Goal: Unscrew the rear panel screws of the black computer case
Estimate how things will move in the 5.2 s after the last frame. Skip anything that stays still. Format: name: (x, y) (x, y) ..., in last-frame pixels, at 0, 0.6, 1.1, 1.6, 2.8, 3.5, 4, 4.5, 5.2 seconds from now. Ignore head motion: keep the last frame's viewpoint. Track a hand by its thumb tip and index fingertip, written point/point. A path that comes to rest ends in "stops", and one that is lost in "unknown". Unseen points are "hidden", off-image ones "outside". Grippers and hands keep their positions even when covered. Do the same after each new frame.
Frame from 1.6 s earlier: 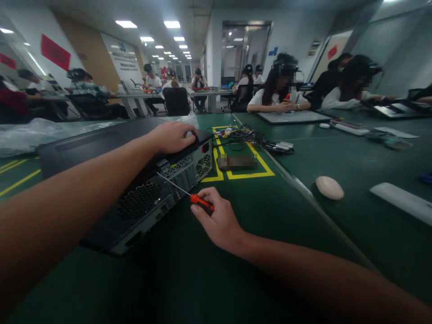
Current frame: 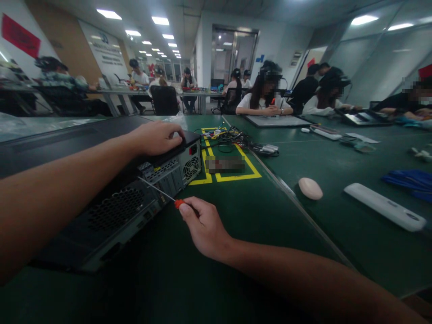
right hand: (180, 204)/(179, 214) (177, 211)/(181, 207) (176, 211)/(180, 207) (176, 211)/(180, 208) (176, 212)/(181, 208) (176, 210)/(179, 208) (177, 206)/(177, 212) (175, 213)/(181, 209) (175, 212)/(180, 209)

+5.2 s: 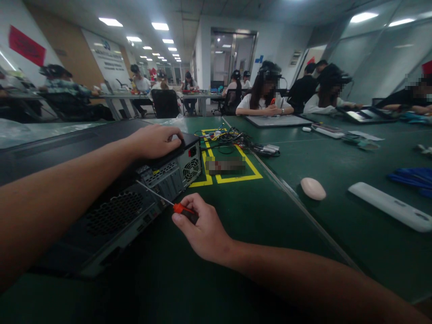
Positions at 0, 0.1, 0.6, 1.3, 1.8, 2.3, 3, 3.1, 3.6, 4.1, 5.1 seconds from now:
right hand: (173, 216)/(179, 212) (173, 216)/(178, 212) (174, 215)/(178, 212) (172, 216)/(176, 207) (174, 216)/(178, 211) (173, 215)/(177, 211) (176, 209)/(174, 216) (178, 207)/(172, 215) (173, 217)/(178, 211) (173, 216)/(178, 212) (174, 212)/(174, 212)

